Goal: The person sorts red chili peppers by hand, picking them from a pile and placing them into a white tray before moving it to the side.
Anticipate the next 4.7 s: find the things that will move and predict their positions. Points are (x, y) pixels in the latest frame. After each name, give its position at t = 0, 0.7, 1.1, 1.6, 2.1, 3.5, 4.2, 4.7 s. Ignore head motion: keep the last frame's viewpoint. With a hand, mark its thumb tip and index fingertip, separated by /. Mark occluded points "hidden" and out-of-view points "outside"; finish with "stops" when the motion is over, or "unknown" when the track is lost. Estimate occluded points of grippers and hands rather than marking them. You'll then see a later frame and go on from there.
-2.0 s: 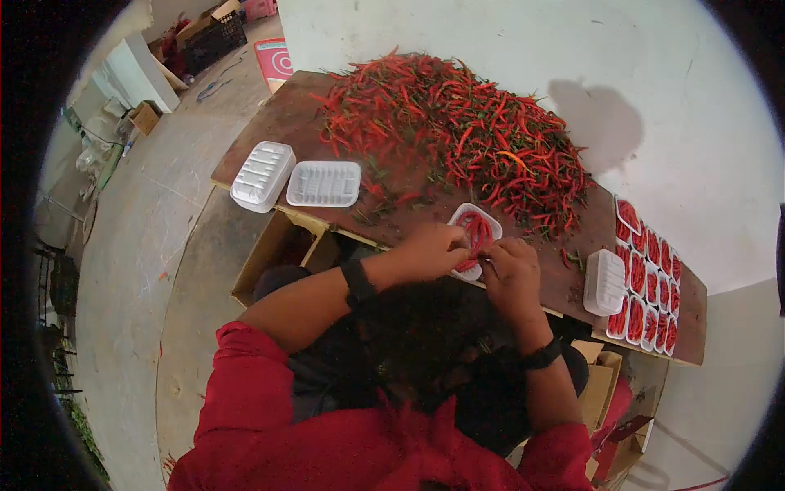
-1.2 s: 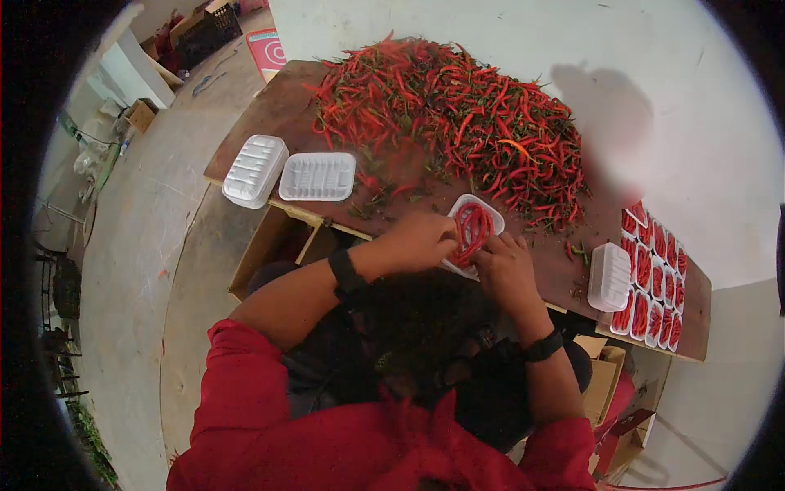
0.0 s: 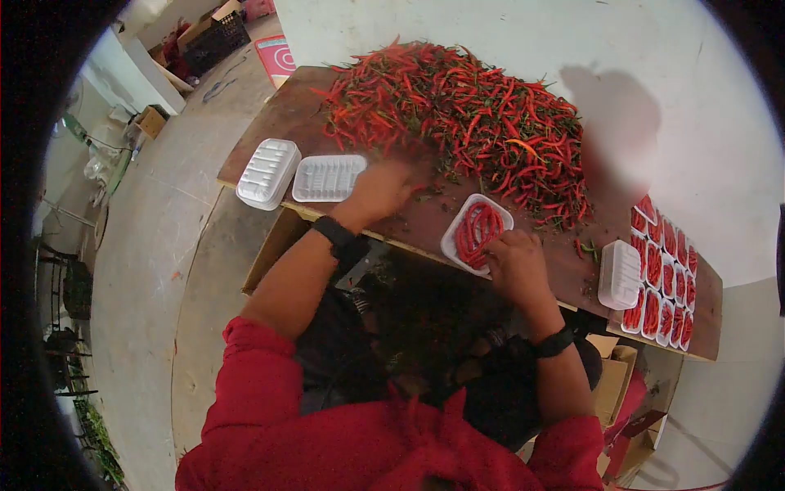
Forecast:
red chili pepper: hidden hidden (457, 215) (469, 250) (475, 239) (476, 252) hidden hidden
left hand: (407, 189)/(405, 178) (416, 190)/(421, 183) (449, 216)/(450, 200) (460, 253)/(468, 247) (454, 241)/(465, 236) (451, 252)/(468, 253) (388, 188)/(397, 177) (429, 180)/(427, 169)
right hand: (493, 261)/(490, 253) (499, 257)/(499, 247) (493, 258)/(494, 244) (477, 261)/(482, 250) (494, 254)/(498, 243) stops

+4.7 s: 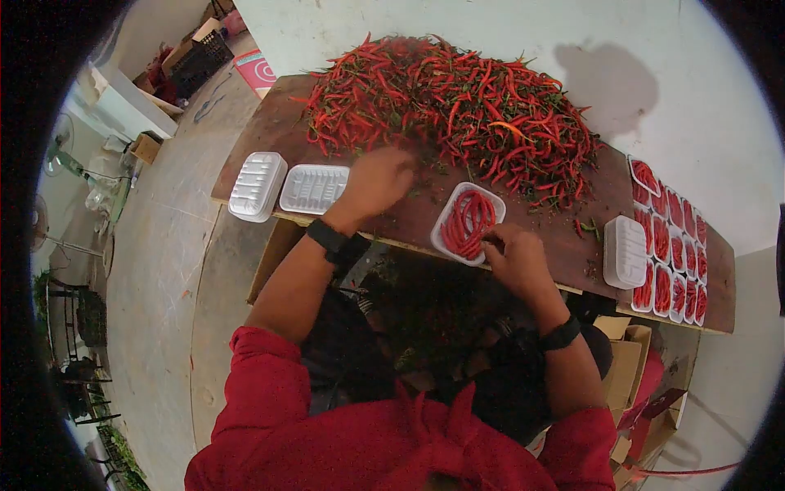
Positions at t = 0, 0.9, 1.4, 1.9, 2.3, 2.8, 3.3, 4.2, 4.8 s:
red chili pepper: hidden (451, 208) (462, 227) (469, 230) hidden hidden hidden hidden hidden
left hand: (411, 174)/(409, 164) (447, 198)/(443, 195) (461, 222)/(460, 215) (460, 235)/(461, 242) (448, 205)/(447, 209) (446, 213)/(443, 214) (450, 214)/(447, 216) (450, 211)/(446, 212) (458, 212)/(456, 212)
right hand: (487, 247)/(489, 237) (465, 233)/(468, 225) (461, 240)/(461, 230) (479, 237)/(475, 227) (488, 235)/(485, 227) (477, 242)/(471, 234) (475, 243)/(473, 237) (481, 242)/(479, 232) (454, 257)/(452, 252)

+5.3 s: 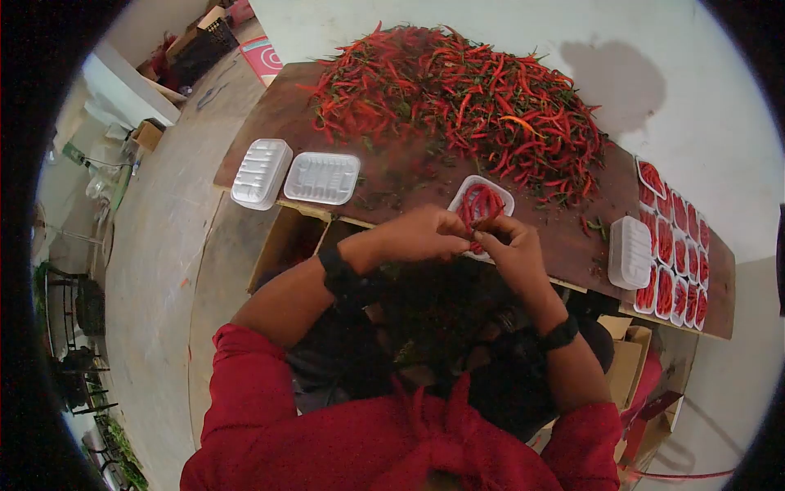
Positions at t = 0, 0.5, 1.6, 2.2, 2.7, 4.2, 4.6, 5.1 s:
red chili pepper: (475, 236) (478, 254) hidden hidden hidden hidden hidden hidden
left hand: (466, 252)/(467, 250) (458, 274)/(463, 263) (452, 201)/(456, 192) (461, 162)/(472, 153) (470, 178)/(467, 180) (494, 207)/(493, 201) (459, 153)/(465, 136) (434, 150)/(435, 140)
right hand: (477, 235)/(475, 229) (482, 260)/(478, 254) (604, 271)/(602, 258) (504, 237)/(504, 229) (506, 218)/(505, 208) (500, 246)/(488, 234) (511, 236)/(494, 232) (488, 239)/(478, 237)

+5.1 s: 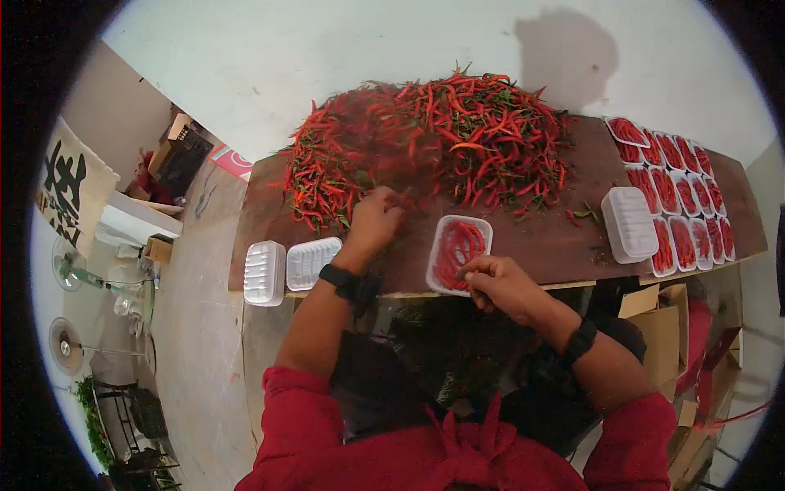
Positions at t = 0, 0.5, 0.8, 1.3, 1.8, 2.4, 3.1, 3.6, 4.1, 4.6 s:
red chili pepper: hidden (461, 258) (464, 264) (465, 263) (478, 297) (468, 280) (464, 282) (484, 302) (450, 288) hidden
left hand: (398, 208)/(397, 197) (450, 263)/(455, 251) (451, 268)/(458, 258) (459, 265)/(461, 252) (456, 269)/(458, 259) (448, 273)/(452, 276) (452, 284)/(454, 276) (453, 273)/(460, 262) (439, 273)/(437, 271) (342, 289)/(342, 283)
right hand: (467, 278)/(460, 278) (466, 258)/(463, 251) (467, 255)/(467, 253) (472, 261)/(472, 255) (473, 274)/(470, 270) (474, 285)/(470, 277) (474, 285)/(474, 277) (473, 279)/(467, 281) (461, 291)/(452, 293) (439, 302)/(435, 300)

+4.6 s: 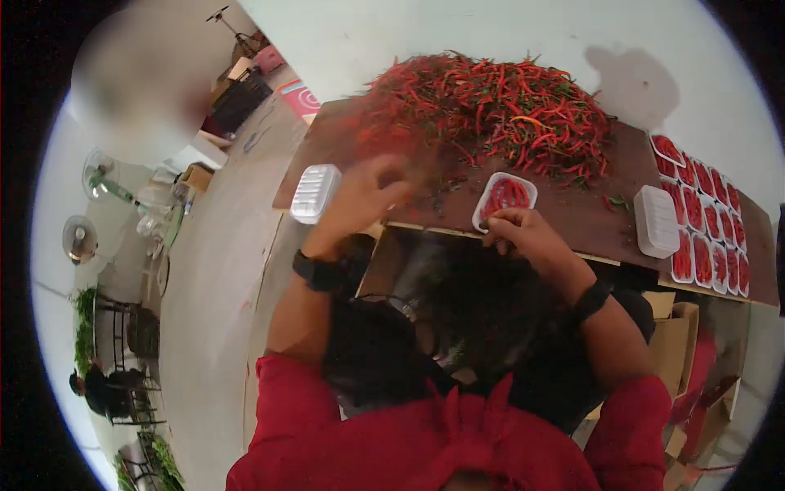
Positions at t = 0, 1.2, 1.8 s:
left hand: (409, 188)/(408, 185) (453, 151)/(459, 146) (510, 194)/(509, 188)
right hand: (488, 223)/(482, 228) (540, 195)/(533, 202) (512, 216)/(507, 218)

